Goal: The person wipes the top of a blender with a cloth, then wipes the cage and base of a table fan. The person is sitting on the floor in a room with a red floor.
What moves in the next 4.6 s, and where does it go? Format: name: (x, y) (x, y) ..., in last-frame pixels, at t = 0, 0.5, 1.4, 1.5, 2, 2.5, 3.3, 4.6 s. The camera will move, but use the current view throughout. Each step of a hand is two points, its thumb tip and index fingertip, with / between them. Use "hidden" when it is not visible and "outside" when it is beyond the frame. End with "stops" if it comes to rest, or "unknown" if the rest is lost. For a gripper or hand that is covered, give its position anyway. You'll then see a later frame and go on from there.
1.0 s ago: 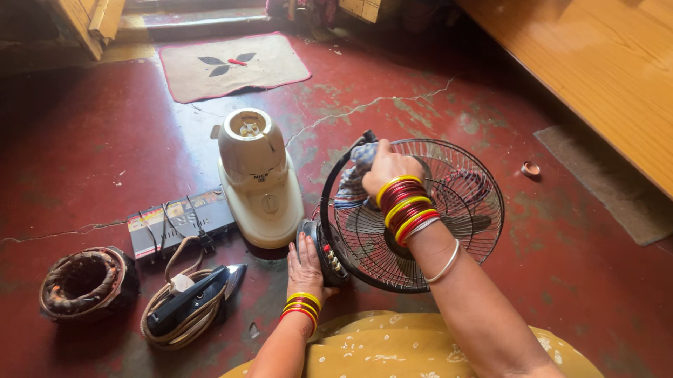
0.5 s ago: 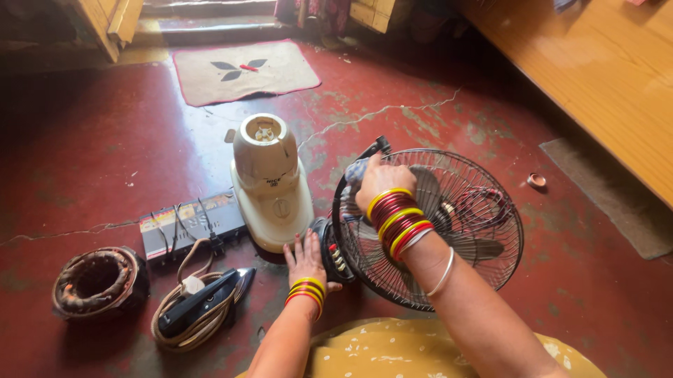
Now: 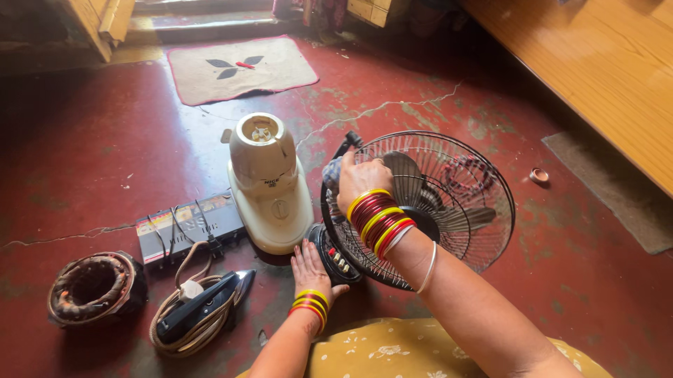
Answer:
black table fan with wire cage: (419, 212) (413, 212) (381, 222) (380, 223) (375, 224) (375, 222) (373, 235) (371, 231)
blue-grey patterned cloth: (332, 176) (317, 203) (286, 234) (285, 242) hidden hidden (352, 164) (385, 172)
left hand: (348, 289)/(306, 242) (347, 289)/(308, 249) (336, 264)/(324, 240) (334, 263)/(322, 239) (302, 259)/(290, 232) (297, 218)/(285, 183) (320, 180)/(327, 140) (368, 181)/(362, 150)
right hand: (350, 194)/(357, 152) (335, 210)/(335, 185) (296, 228)/(295, 208) (295, 234)/(295, 215) (296, 231)/(285, 207) (326, 243)/(312, 217) (375, 189)/(366, 157) (405, 196)/(405, 179)

